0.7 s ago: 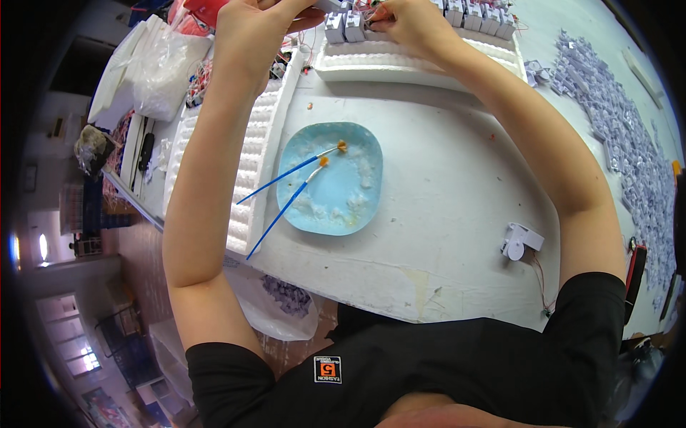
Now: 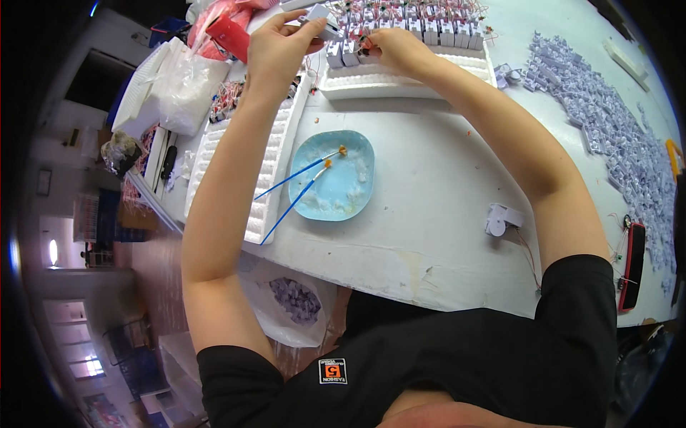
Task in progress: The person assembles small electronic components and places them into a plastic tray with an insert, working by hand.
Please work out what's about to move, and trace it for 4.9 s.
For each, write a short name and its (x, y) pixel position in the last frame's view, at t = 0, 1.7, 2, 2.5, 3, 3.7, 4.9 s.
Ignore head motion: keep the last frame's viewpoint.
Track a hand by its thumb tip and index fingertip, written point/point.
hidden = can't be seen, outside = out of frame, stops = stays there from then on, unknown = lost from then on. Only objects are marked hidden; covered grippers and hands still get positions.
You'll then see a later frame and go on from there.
white plastic gearbox module with wires: (324, 22) (326, 58) (334, 59) (338, 63) (340, 41) (342, 38) (311, 24)
left hand: (312, 24)/(301, 16) (332, 62)/(323, 45) (341, 73)/(331, 56) (345, 71)/(336, 54) (352, 51)/(337, 36) (356, 47)/(336, 39) (313, 18)/(295, 16)
right hand: (367, 53)/(362, 47) (342, 40)/(344, 38) (344, 42)/(342, 39) (346, 47)/(346, 43) (341, 26)/(347, 24) (358, 42)/(362, 35) (362, 61)/(358, 66)

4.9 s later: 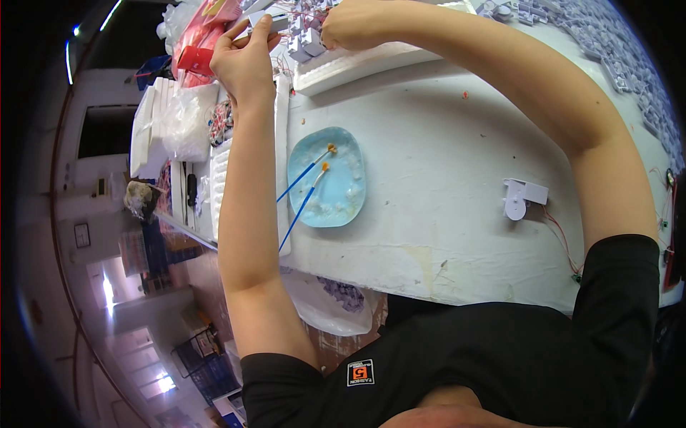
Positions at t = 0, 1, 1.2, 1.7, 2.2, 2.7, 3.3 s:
white plastic gearbox module with wires: (269, 24) (293, 23) (306, 26) (312, 21) stops
left hand: (266, 18)/(251, 21) (306, 26)/(282, 23) (324, 30)/(297, 25) (331, 29)/(308, 26) (332, 27)/(309, 21) (325, 28)/(301, 22) (329, 29)/(306, 22)
right hand: (342, 39)/(342, 45) (328, 20)/(319, 21) (331, 25)/(328, 25) (347, 17)/(346, 16) (366, 15)/(371, 11) (486, 108)/(500, 101) (546, 304)/(544, 292)

